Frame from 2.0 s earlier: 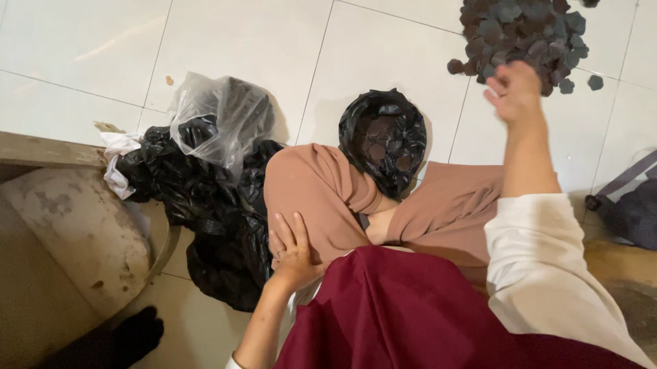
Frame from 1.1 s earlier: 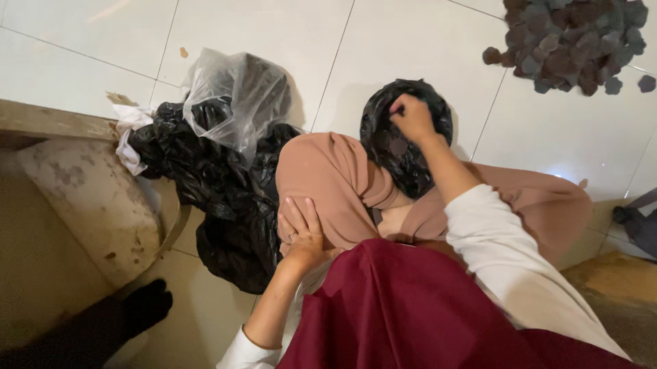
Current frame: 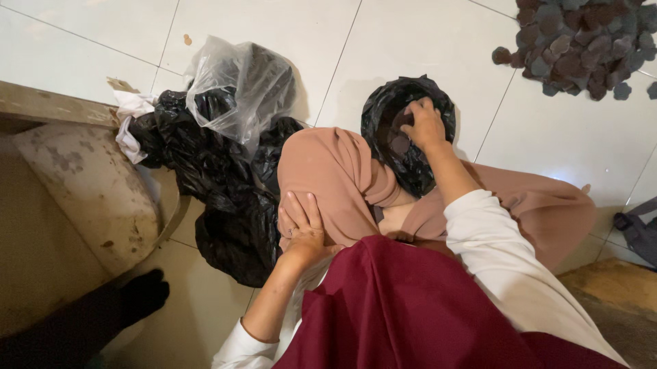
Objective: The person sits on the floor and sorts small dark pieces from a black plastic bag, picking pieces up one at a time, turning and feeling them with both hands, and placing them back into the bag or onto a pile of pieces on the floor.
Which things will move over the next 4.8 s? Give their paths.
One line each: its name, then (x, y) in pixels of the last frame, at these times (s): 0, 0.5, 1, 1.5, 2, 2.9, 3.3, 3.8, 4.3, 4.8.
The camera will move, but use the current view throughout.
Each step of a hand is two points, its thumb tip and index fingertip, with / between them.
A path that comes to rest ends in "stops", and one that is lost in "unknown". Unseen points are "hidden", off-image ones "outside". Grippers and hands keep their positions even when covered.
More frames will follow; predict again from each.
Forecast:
small stack of dark fabric petals: hidden hidden hidden hidden hidden hidden hidden (422, 115) (437, 108) (413, 155)
left hand: (343, 253)/(308, 196) (342, 254)/(308, 196) (344, 255)/(308, 196) (343, 253)/(307, 195) (342, 254)/(308, 196) (345, 254)/(309, 194) (343, 256)/(309, 197) (344, 254)/(308, 195) (344, 252)/(311, 193) (398, 165)/(393, 142)
right hand: (404, 130)/(409, 114) (407, 127)/(409, 108) (402, 152)/(405, 135) (418, 131)/(420, 113) (428, 145)/(429, 127) (411, 121)/(413, 101) (410, 127)/(409, 108) (421, 116)/(418, 107) (427, 110)/(426, 103) (432, 149)/(423, 134)

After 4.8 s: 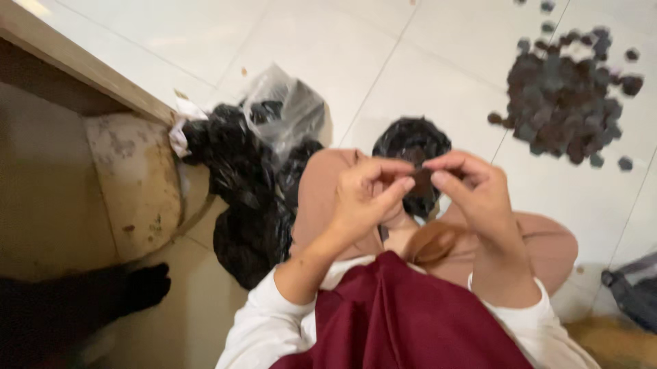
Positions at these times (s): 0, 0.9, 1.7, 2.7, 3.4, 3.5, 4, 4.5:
small stack of dark fabric petals: (422, 178) (433, 204) (415, 214) (417, 195) (396, 194) (394, 192) (383, 209) hidden
left hand: (410, 183)/(407, 164) (408, 214)/(406, 210) (410, 207)/(403, 205) (399, 195)/(404, 195) (384, 198)/(383, 196) (381, 203)/(381, 201) (367, 208)/(367, 204) (342, 266)/(327, 207)
right hand: (437, 177)/(431, 165) (429, 210)/(431, 198) (418, 210)/(423, 206) (436, 197)/(428, 200) (402, 189)/(394, 172) (407, 182)/(401, 167) (391, 211)/(387, 208) (518, 134)/(533, 123)

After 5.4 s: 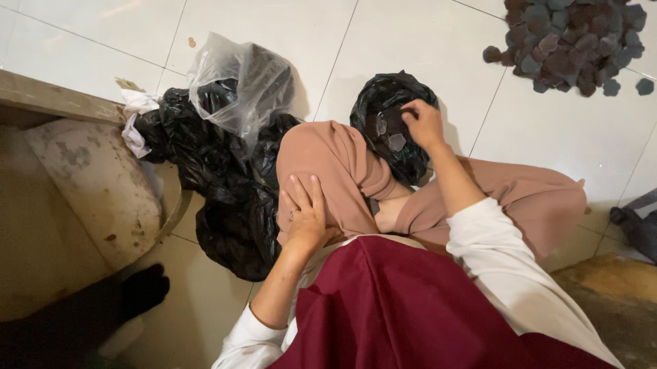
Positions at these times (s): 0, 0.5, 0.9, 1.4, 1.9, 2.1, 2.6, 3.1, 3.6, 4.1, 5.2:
small stack of dark fabric petals: (410, 114) (421, 130) (424, 145) (404, 141) (394, 154) (401, 160) (390, 151) (397, 153) (410, 165) (402, 161) (390, 130)
left hand: (337, 236)/(313, 178) (360, 172)/(349, 150) (370, 145)/(365, 143) (388, 154)/(372, 131) (369, 153)/(371, 149) (375, 159)/(381, 158) (366, 161)/(363, 157) (391, 180)/(389, 171) (394, 184)/(387, 173) (384, 171)/(384, 167) (412, 175)/(400, 157)
right hand: (402, 115)/(403, 107) (417, 121)/(410, 116) (420, 137)/(411, 131) (420, 140)/(402, 118) (410, 161)/(409, 147) (409, 156)/(411, 151) (398, 161)/(415, 143) (411, 175)/(415, 171) (409, 178)/(415, 176) (400, 172)/(407, 159) (404, 132)/(411, 131)

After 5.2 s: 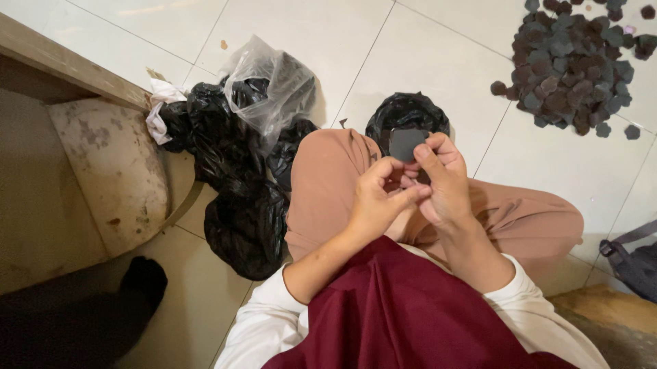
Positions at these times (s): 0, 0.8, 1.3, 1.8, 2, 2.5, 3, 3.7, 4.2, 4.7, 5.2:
small stack of dark fabric petals: (408, 145) (414, 159) (422, 172) (418, 173) (433, 170) (402, 192) (391, 198) (380, 216) (389, 210) (469, 154) hidden
left hand: (425, 189)/(415, 171) (391, 165)/(393, 156) (397, 176)/(401, 175) (398, 186)/(397, 185) (393, 178)/(390, 177) (387, 195)/(380, 193) (384, 199)/(378, 198) (372, 221)/(371, 222) (351, 233)/(349, 232) (339, 252)/(329, 201) (337, 254)/(329, 201)
right hand: (421, 148)/(428, 148) (442, 159)/(427, 147) (415, 175)/(415, 176) (412, 182)/(413, 163) (409, 178)/(427, 158) (397, 194)/(402, 187) (390, 200)/(390, 199) (371, 235)/(380, 224) (386, 220)/(386, 207) (469, 159)/(467, 148) (406, 154)/(408, 138)

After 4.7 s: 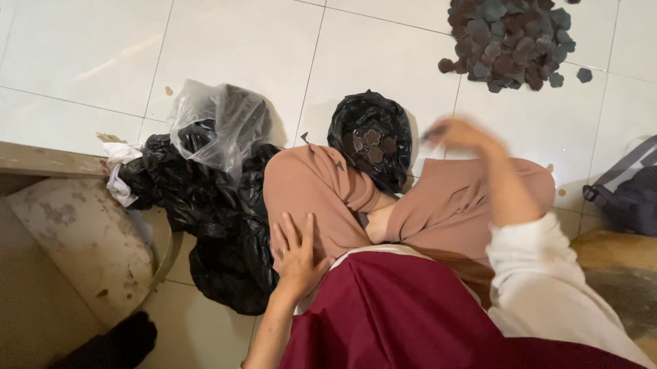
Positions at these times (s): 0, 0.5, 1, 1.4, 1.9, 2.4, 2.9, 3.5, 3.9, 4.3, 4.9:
small stack of dark fabric petals: hidden hidden (374, 144) (382, 134) (392, 131) (398, 139) (393, 140) (367, 205) (372, 206) (384, 206) (379, 204)
left hand: (332, 263)/(310, 215) (332, 265)/(310, 215) (332, 264)/(310, 216) (332, 262)/(310, 216) (334, 259)/(311, 214) (335, 259)/(312, 211) (335, 258)/(313, 209) (354, 217)/(352, 212) (357, 218)/(359, 213) (366, 221)/(369, 215) (358, 220)/(354, 216)
right hand: (435, 140)/(430, 130) (375, 150)/(373, 133) (369, 148)/(372, 138) (380, 139)/(382, 125) (392, 132)/(392, 124) (384, 142)/(398, 141) (383, 139)/(384, 137) (364, 219)/(362, 210) (370, 209)/(370, 205) (377, 215)/(377, 212) (371, 211)/(374, 207)

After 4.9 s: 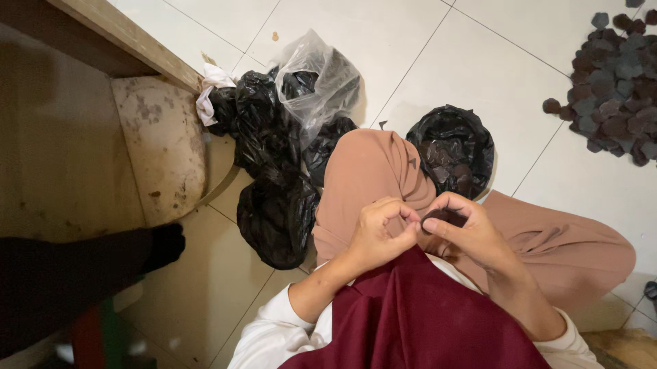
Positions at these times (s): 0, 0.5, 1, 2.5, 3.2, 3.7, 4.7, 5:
small stack of dark fabric petals: (441, 219) (434, 211) (450, 205) (427, 208) (422, 208) (484, 190) hidden hidden
left hand: (415, 226)/(413, 220) (402, 220)/(401, 214) (341, 219)/(336, 224) (413, 200)/(415, 196) (408, 203)/(408, 199) (374, 194)/(373, 189) (395, 219)/(397, 208) (413, 208)/(412, 198)
right hand: (429, 223)/(431, 220) (427, 219)/(420, 204) (430, 212)/(427, 203) (434, 209)/(434, 207) (431, 209)/(438, 208) (462, 193)/(468, 193) (555, 144)/(557, 133) (435, 196)/(415, 181)

